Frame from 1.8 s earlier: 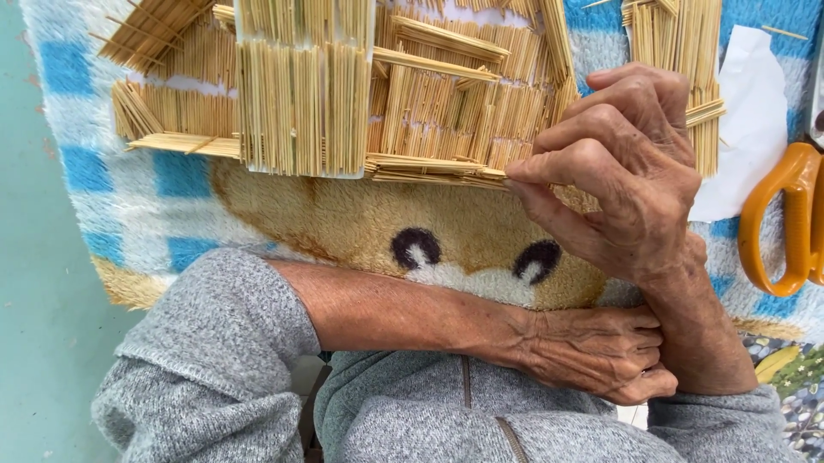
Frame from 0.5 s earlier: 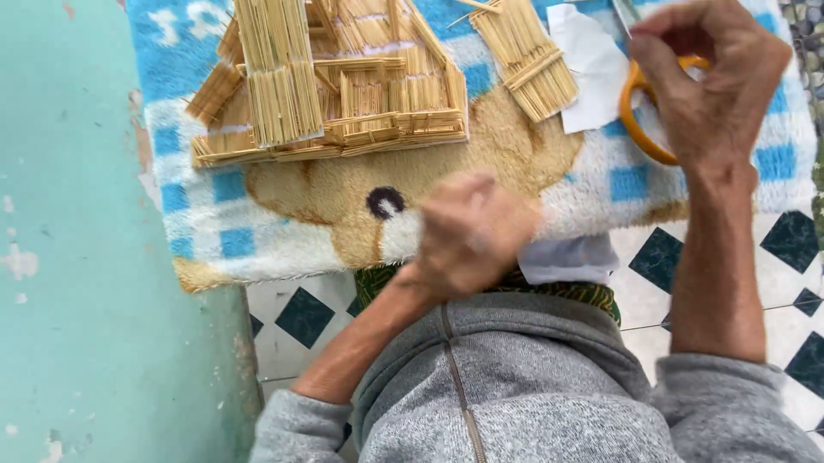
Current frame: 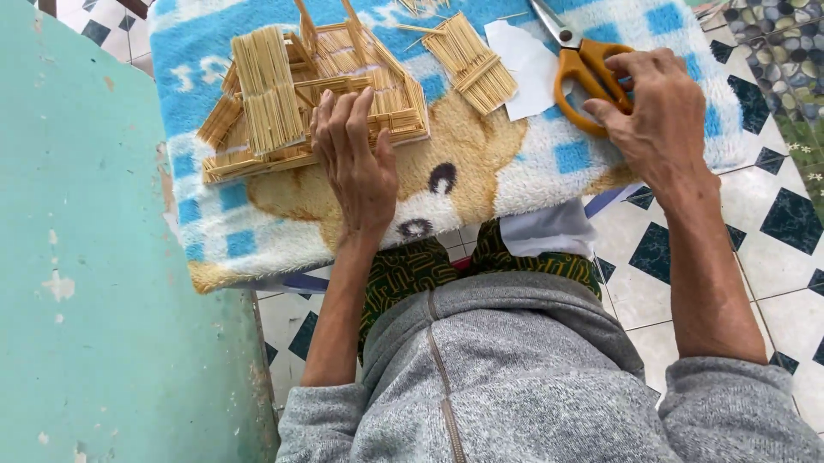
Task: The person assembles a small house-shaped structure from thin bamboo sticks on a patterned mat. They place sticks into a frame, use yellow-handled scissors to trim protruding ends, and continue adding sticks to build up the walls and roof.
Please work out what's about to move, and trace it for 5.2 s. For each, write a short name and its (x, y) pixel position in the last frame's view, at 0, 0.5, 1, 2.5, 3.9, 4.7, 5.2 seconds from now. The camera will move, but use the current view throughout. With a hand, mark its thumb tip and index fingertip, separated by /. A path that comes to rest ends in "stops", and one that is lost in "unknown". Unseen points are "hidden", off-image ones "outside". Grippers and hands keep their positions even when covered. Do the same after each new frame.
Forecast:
yellow-handled scissors: (579, 57) (596, 78) (484, 169) (461, 169) (445, 165) stops
left hand: (377, 125)/(368, 95) (371, 126)/(371, 99) (385, 120)/(387, 107) (378, 120)/(381, 112) (356, 125)/(353, 103) stops
right hand: (586, 104)/(613, 62) (604, 121)/(624, 99) (508, 218)/(520, 184) (492, 210)/(495, 174) (481, 201)/(483, 171) stops

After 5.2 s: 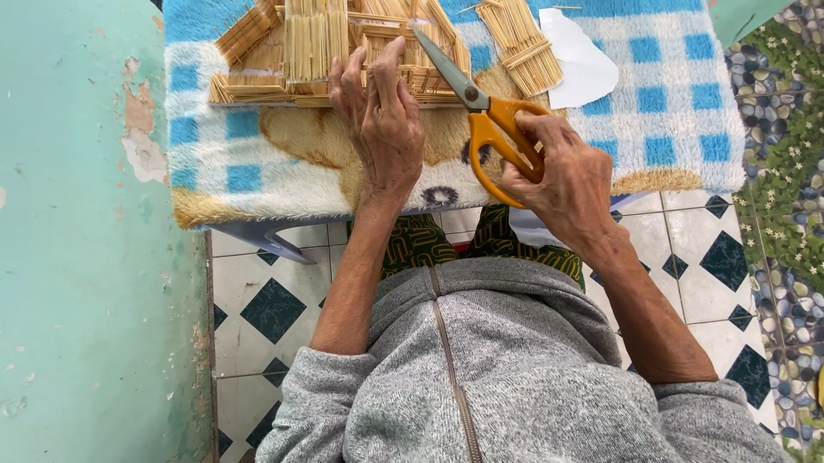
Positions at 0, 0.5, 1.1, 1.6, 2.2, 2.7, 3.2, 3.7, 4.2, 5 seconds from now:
yellow-handled scissors: (485, 111) (480, 112) (507, 106) (684, 66) (676, 75) stops
left hand: (396, 71)/(399, 44) (393, 72)/(398, 44) (400, 68)/(409, 47) (406, 78)/(437, 58) (415, 77)/(439, 57) (417, 77)/(441, 60) (418, 77)/(441, 59) (403, 78)/(423, 47) (398, 80)/(421, 51) (394, 76)/(423, 58)
right hand: (515, 161)/(522, 124) (509, 162)/(516, 122) (532, 151)/(549, 117) (673, 112)/(703, 93) (618, 87)/(630, 77) (466, 78)/(476, 62) (463, 77)/(475, 74) stops

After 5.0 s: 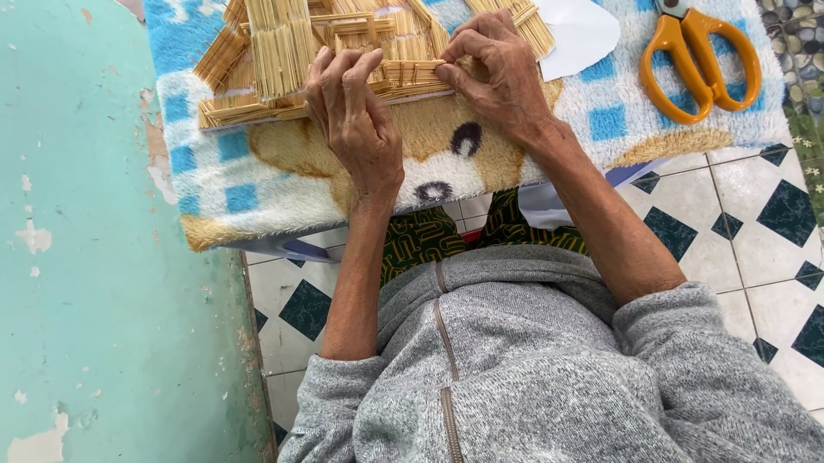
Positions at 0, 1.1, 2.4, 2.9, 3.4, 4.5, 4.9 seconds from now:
bamboo stick house model: (324, 41) (324, 41) (324, 41) (324, 41) (320, 36) (316, 54) (298, 76)
left hand: (354, 82)/(380, 58) (90, 117)/(75, 87) (96, 101)/(138, 113) (152, 118)/(160, 114) (159, 122)/(150, 112) stops
right hand: (436, 68)/(448, 63) (451, 38)/(453, 35) (479, 30)/(471, 32) (462, 43)/(450, 16) (460, 30)/(440, 0) (461, 92)/(429, 49) (437, 136)/(396, 93)

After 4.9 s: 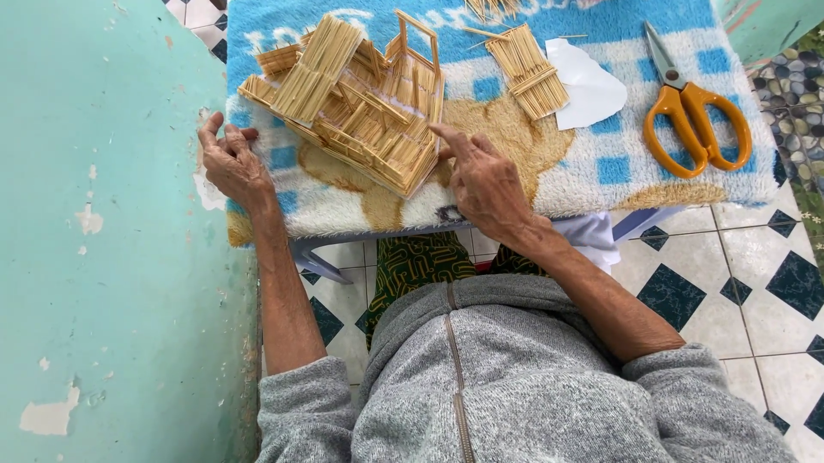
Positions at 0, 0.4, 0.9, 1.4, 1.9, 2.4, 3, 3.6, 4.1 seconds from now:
left hand: (230, 127)/(224, 116) (229, 126)/(224, 114) (240, 127)/(227, 105) (252, 127)/(235, 98) (245, 130)/(229, 107) (314, 164)/(317, 145) (324, 159)/(333, 143) stops
right hand: (463, 164)/(434, 124) (463, 152)/(442, 120) (474, 92)/(462, 49) (467, 96)/(455, 48) (463, 97)/(450, 52) (468, 97)/(456, 54) (468, 92)/(449, 73) stops

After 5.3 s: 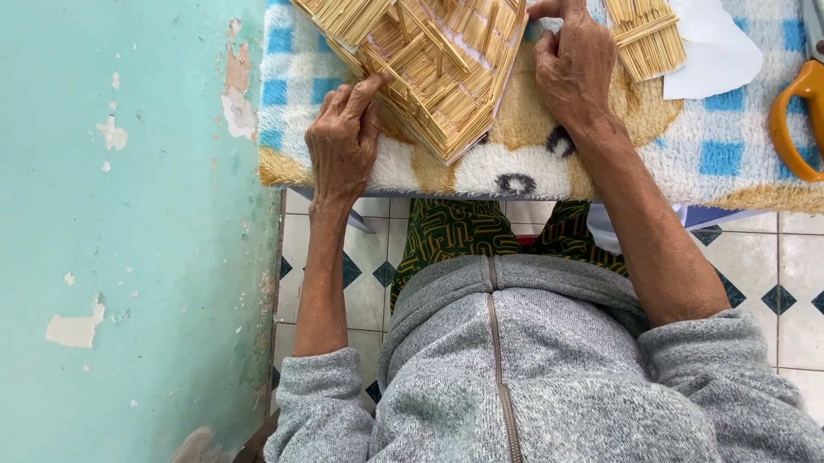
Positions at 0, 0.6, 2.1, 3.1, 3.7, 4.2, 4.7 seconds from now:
bamboo stick house model: (418, 49) (418, 49) (441, 23) (464, 18) stops
small bamboo stick panel: hidden hidden hidden hidden (494, 73) (491, 86) (506, 105)
left hand: (379, 99)/(386, 78) (262, 53)/(253, 28) (270, 36)/outside (303, 90)/(295, 46) (306, 90)/(301, 50) (306, 90)/(303, 53) (312, 87)/(307, 55)
right hand: (555, 33)/(536, 11) (558, 39)/outside (515, 114)/(577, 27) (504, 72)/(506, 65) (491, 71)/(499, 72) (501, 81)/(502, 82) (514, 97)/(513, 100)

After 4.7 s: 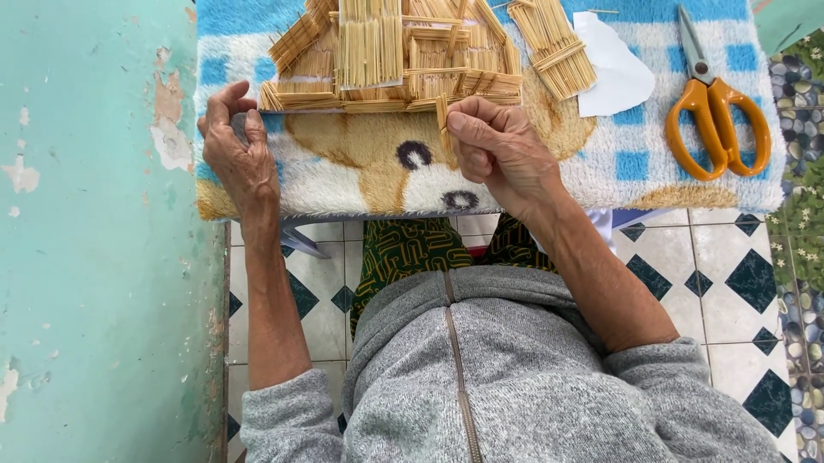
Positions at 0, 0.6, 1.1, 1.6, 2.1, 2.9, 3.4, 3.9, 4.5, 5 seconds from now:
small bamboo stick panel: (445, 129) (468, 126) (445, 151) (446, 138) (440, 121) (435, 81) stops
left hand: (252, 117)/(245, 86) (238, 109)/(246, 129) (451, 156)/(453, 133) (442, 143)/(444, 139) (431, 131)/(428, 119) (430, 125)/(424, 101) (434, 122)/(424, 87) (429, 120)/(426, 85) (428, 117)/(427, 83) (439, 116)/(429, 83)
right hand: (452, 121)/(452, 124) (475, 126)/(480, 124) (456, 144)/(459, 144) (454, 136)/(451, 131) (461, 112)/(458, 113) (451, 78)/(450, 63) (450, 65)/(447, 66) (450, 68)/(449, 70) (460, 91)/(468, 77) (481, 88)/(486, 79)

